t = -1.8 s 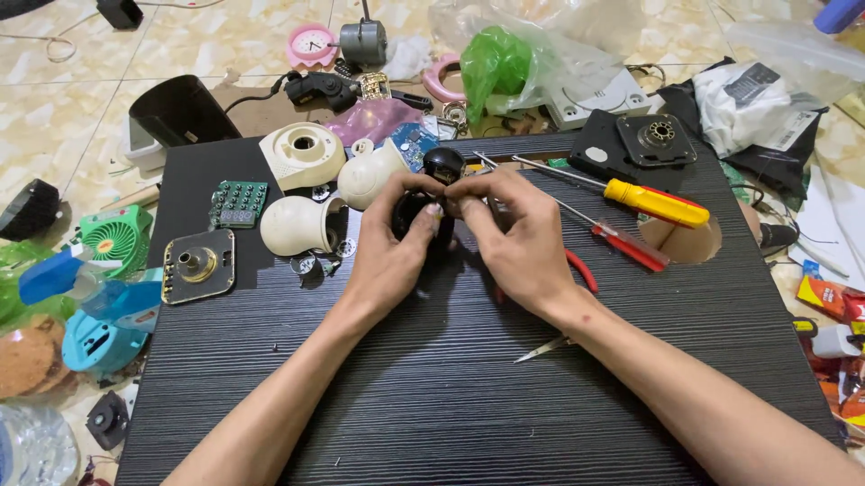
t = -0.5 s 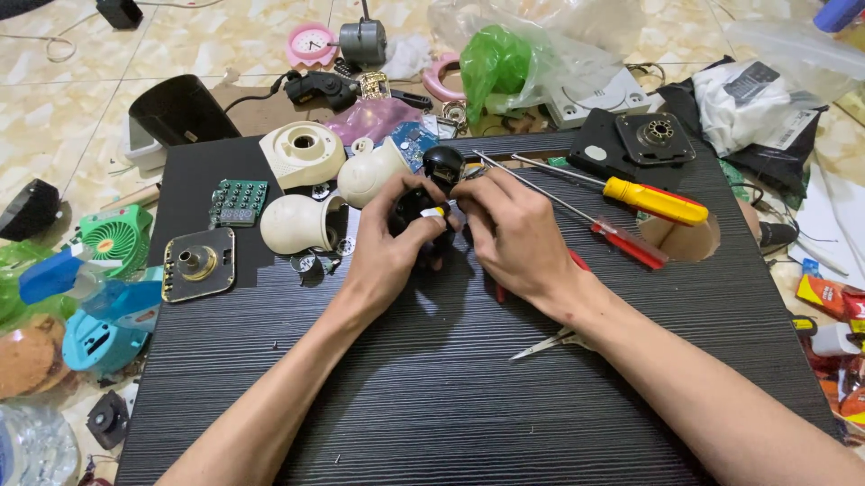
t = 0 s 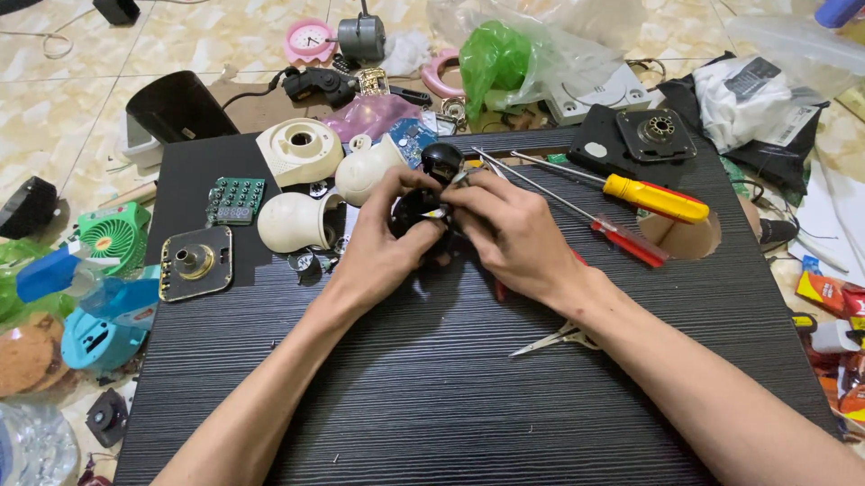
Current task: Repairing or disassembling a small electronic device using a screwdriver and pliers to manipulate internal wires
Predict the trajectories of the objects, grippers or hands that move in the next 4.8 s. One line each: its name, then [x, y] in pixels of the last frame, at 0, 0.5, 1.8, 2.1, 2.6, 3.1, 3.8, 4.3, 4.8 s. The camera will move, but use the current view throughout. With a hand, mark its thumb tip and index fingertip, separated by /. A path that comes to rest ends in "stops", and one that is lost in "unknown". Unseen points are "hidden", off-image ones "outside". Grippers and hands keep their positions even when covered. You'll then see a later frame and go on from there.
black hollow plastic shell: [418, 216] [423, 225] [439, 226] [444, 226] [438, 226] [442, 227] [444, 232] [409, 214] [272, 207]
left hand: [443, 229]/[442, 189] [442, 228]/[448, 210] [441, 212]/[440, 213] [436, 205]/[439, 208] [449, 210]/[446, 203] [450, 209]/[446, 202] [473, 260]/[450, 199] [440, 232]/[399, 169] [309, 201]/[262, 169]
right hand: [459, 210]/[445, 200] [472, 211]/[468, 216] [481, 211]/[473, 223] [471, 214]/[461, 204] [473, 199]/[467, 198] [479, 192]/[470, 199] [479, 193]/[468, 194] [461, 209]/[442, 193] [388, 246]/[386, 227]

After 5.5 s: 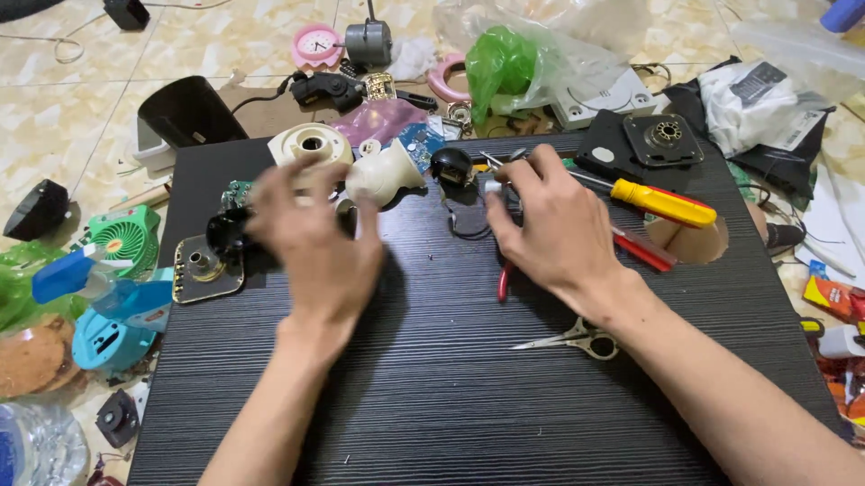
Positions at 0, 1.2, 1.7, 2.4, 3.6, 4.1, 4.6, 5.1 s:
black camera module with circuit board: [451, 166] [484, 180] [476, 189] [467, 191] [450, 187] [456, 187] [450, 183] [448, 182]
gray precision screwdriver: hidden hidden hidden hidden [547, 174] [543, 164] [533, 175] [524, 182]
left hand: [367, 191]/[351, 170] [453, 175]/[442, 169] [466, 167]/[488, 152] [455, 160]/[476, 152] [423, 157]/[466, 150] [421, 153]/[470, 160] [413, 151]/[461, 154] [408, 153]/[459, 155]
right hand: [494, 197]/[505, 180] [497, 224]/[510, 199] [495, 225]/[501, 210] [490, 201]/[489, 196] [536, 175]/[586, 101] [519, 174]/[601, 97] [501, 195]/[567, 125] [500, 196]/[555, 143]

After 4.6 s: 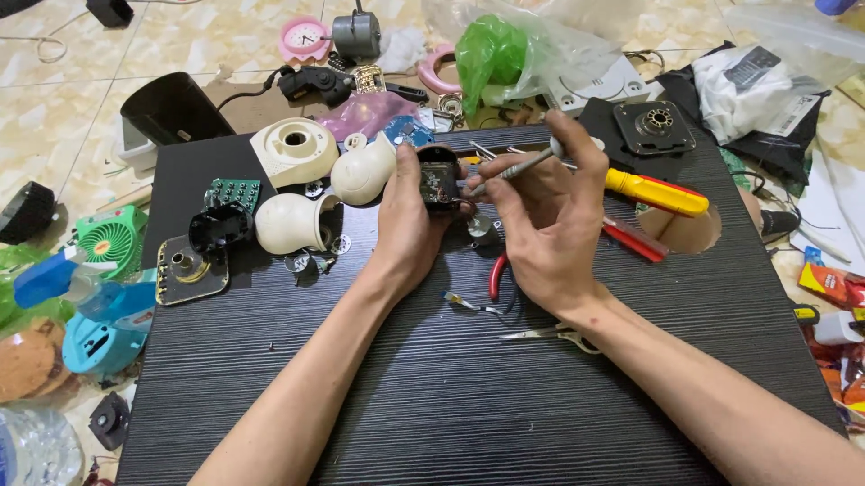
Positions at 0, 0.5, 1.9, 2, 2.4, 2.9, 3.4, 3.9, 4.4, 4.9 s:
gray precision screwdriver: [518, 169] [509, 176] [499, 183] [497, 183] [499, 185] [505, 189] [506, 189] [513, 187] [516, 183] [522, 181]
left hand: [398, 147]/[448, 149] [392, 148]/[445, 149] [399, 164]/[432, 153] [401, 165]/[420, 153] [404, 166]/[436, 160] [410, 168]/[421, 158] [406, 165]/[447, 170] [407, 165]/[416, 156] [411, 167]/[430, 153] [417, 168]/[416, 159]
right hand: [487, 189]/[550, 117] [486, 191]/[538, 135] [477, 204]/[518, 138] [460, 205]/[510, 138] [466, 198]/[516, 135] [470, 203]/[529, 139] [467, 196]/[529, 138] [484, 205]/[529, 137] [470, 197]/[528, 127] [488, 195]/[534, 130]

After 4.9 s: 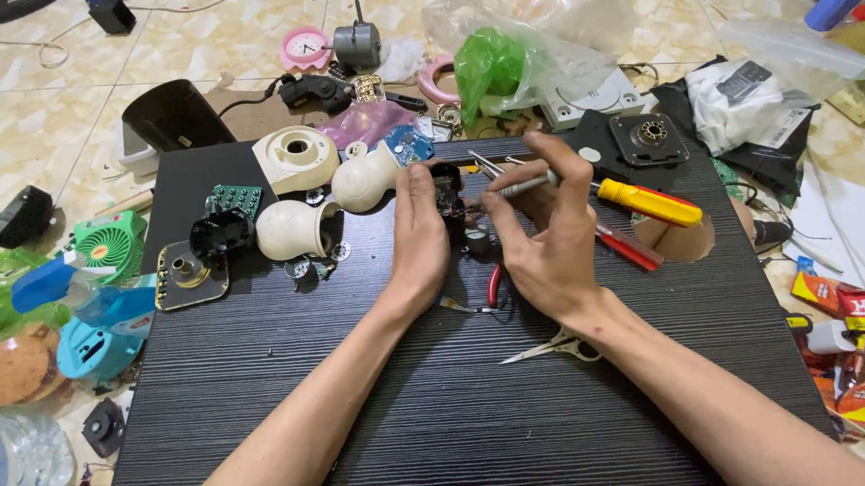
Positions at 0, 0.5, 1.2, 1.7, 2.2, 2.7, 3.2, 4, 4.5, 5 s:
black camera module with circuit board: [446, 192] [447, 186] [435, 182] [460, 188] [465, 194] [459, 186] [460, 186] [461, 190] [461, 189] [468, 186]
gray precision screwdriver: [520, 188] [544, 182] [539, 168] [530, 175] [532, 177] [536, 173] [503, 188] [490, 200] hidden hidden
left hand: [416, 173]/[415, 164] [469, 177]/[466, 153] [409, 155]/[436, 153] [437, 168]/[459, 153] [445, 165]/[453, 167] [436, 155]/[467, 153] [423, 158]/[464, 159] [428, 168]/[466, 165] [430, 167]/[462, 161] [434, 173]/[457, 168]
right hand: [486, 201]/[532, 138] [511, 199]/[568, 133] [510, 184]/[583, 109] [507, 193]/[574, 126] [502, 196]/[558, 132] [512, 189]/[584, 128] [480, 209]/[526, 148] [468, 217]/[505, 163] [466, 225]/[458, 209] [467, 226]/[462, 210]

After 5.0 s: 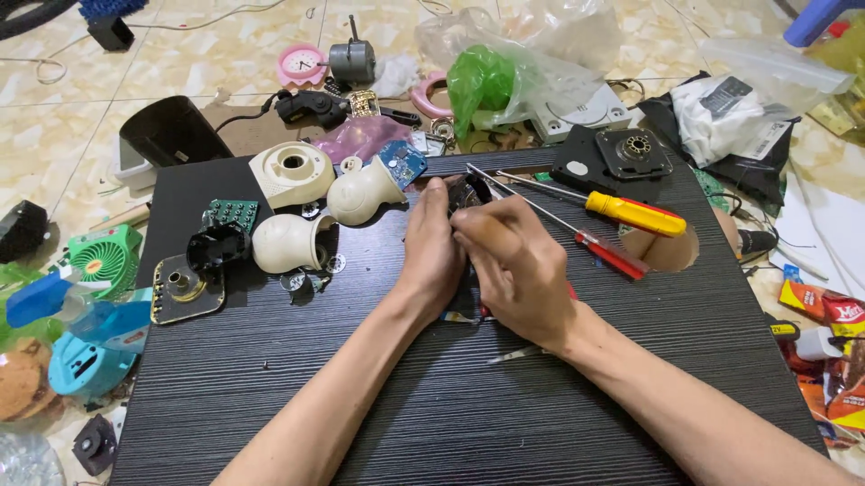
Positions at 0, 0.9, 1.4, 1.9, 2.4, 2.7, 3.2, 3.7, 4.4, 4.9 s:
gray precision screwdriver: hidden [486, 214] [482, 214] [479, 215] [480, 216] [480, 216] [489, 211] [503, 208] [526, 196] [540, 180]
left hand: [430, 181]/[452, 177] [442, 159]/[439, 173] [437, 177]/[458, 180] [435, 166]/[439, 174] [433, 165]/[434, 177] [435, 165]/[443, 172] [422, 175]/[454, 170] [421, 172]/[455, 171] [425, 180]/[463, 175] [450, 183]/[469, 163]
right hand: [462, 234]/[457, 219] [466, 218]/[489, 182] [462, 224]/[471, 195] [466, 222]/[472, 194] [463, 228]/[464, 206] [464, 223]/[476, 193] [470, 220]/[502, 168] [487, 216]/[518, 169] [501, 213]/[562, 148] [521, 195]/[574, 126]

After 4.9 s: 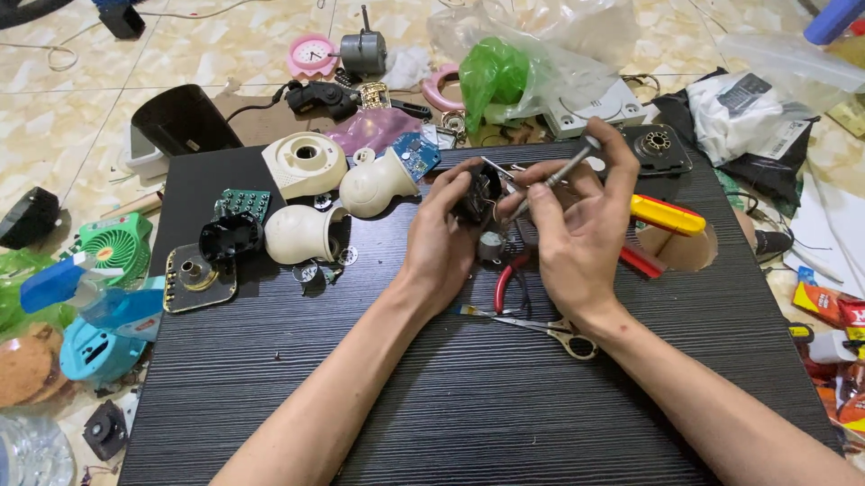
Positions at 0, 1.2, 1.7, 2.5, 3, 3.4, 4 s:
black camera module with circuit board: [478, 193] [453, 193] [452, 193] [454, 191] stops
gray precision screwdriver: [556, 177] [539, 198] [533, 187] [531, 180] [525, 180] [529, 178] [523, 203]
left hand: [462, 179]/[481, 160] [422, 157]/[455, 159] [426, 159]/[455, 158] [424, 162]/[458, 161] [421, 161]/[456, 163] [422, 161]/[461, 161] [439, 157]/[475, 159]
right hand: [535, 192]/[592, 122] [505, 196]/[559, 136] [507, 196]/[569, 141] [510, 186]/[557, 133] [515, 191]/[561, 120] [497, 197]/[551, 127] [486, 205]/[482, 195]

